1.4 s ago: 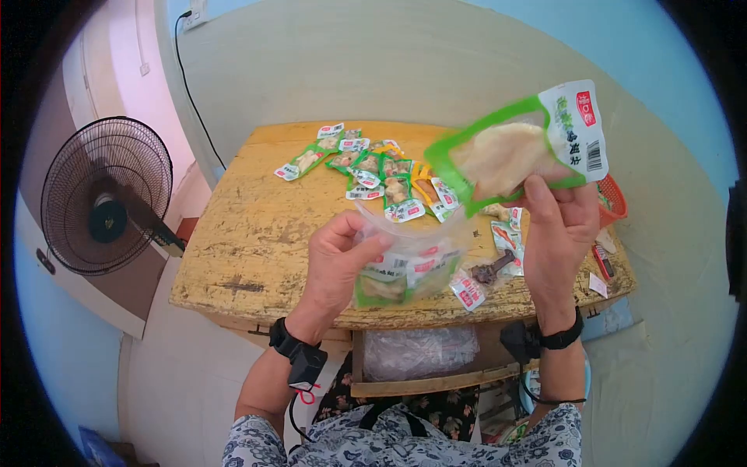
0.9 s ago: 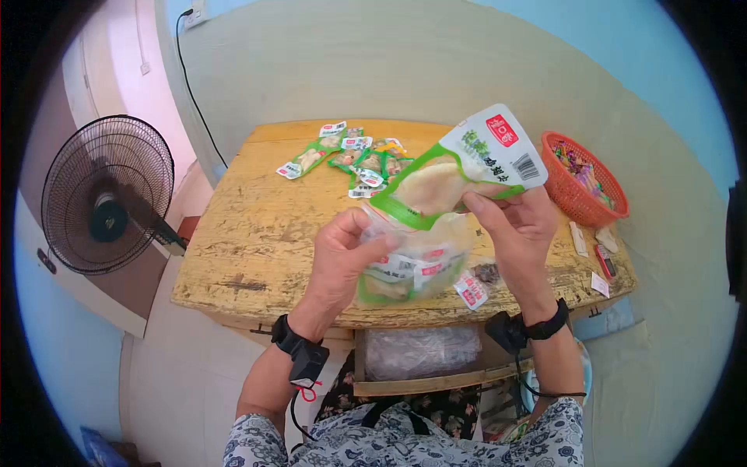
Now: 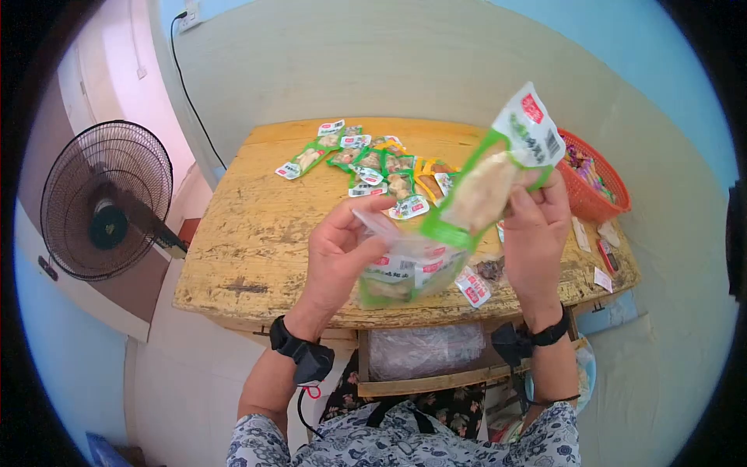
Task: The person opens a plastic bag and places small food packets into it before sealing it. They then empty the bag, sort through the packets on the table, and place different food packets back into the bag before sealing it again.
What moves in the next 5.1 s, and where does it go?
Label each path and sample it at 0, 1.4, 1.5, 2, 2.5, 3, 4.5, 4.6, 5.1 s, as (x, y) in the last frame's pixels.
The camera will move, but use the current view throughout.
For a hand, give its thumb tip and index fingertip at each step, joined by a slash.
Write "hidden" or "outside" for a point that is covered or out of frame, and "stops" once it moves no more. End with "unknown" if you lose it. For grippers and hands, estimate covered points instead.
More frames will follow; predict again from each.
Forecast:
clear zip bag of food packets: (406, 266) (415, 277) (417, 279) (413, 281) (407, 267) (411, 265) (412, 260) (411, 258) (412, 275)
green and white chicken wing packet: (495, 170) (459, 186) (459, 185) (457, 193) (459, 178) (441, 181) (417, 266) (416, 265) hidden
left hand: (391, 236)/(388, 215) (393, 255)/(384, 236) (397, 255)/(384, 238) (384, 234)/(392, 224) (368, 213)/(381, 211) (366, 207)/(382, 200) (353, 215)/(374, 208) (353, 216)/(372, 206) (398, 307)/(350, 218)
right hand: (513, 187)/(519, 170) (470, 214)/(481, 175) (471, 213)/(483, 174) (474, 208)/(474, 171) (472, 208)/(478, 163) (459, 206)/(458, 170) (463, 267)/(483, 198) (461, 283)/(507, 189) (444, 289)/(449, 263)

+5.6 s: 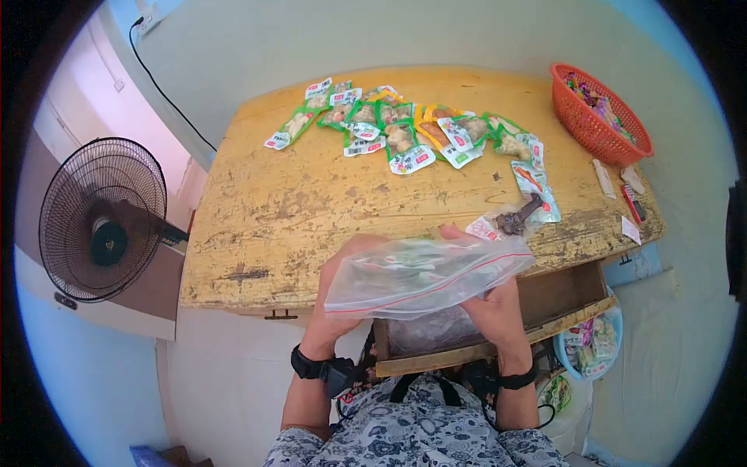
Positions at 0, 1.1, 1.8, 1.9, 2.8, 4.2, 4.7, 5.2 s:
clear zip bag of food packets: (423, 276) (400, 195) (411, 182) (386, 177) (395, 223) (407, 210) (412, 209) (434, 218)
left hand: (395, 292)/(392, 257) (401, 267)/(389, 234) (397, 249)/(385, 208) (386, 257)/(376, 220) (379, 266)/(367, 222) (304, 165)/(309, 149) (313, 161)/(317, 144) (470, 159)/(462, 131)
right hand: (447, 287)/(450, 241) (468, 266)/(483, 225) (471, 269)/(473, 246) (469, 270)/(473, 244) (424, 266)/(429, 231) (472, 159)/(461, 147) (484, 144)/(474, 137) (494, 147)/(486, 145)

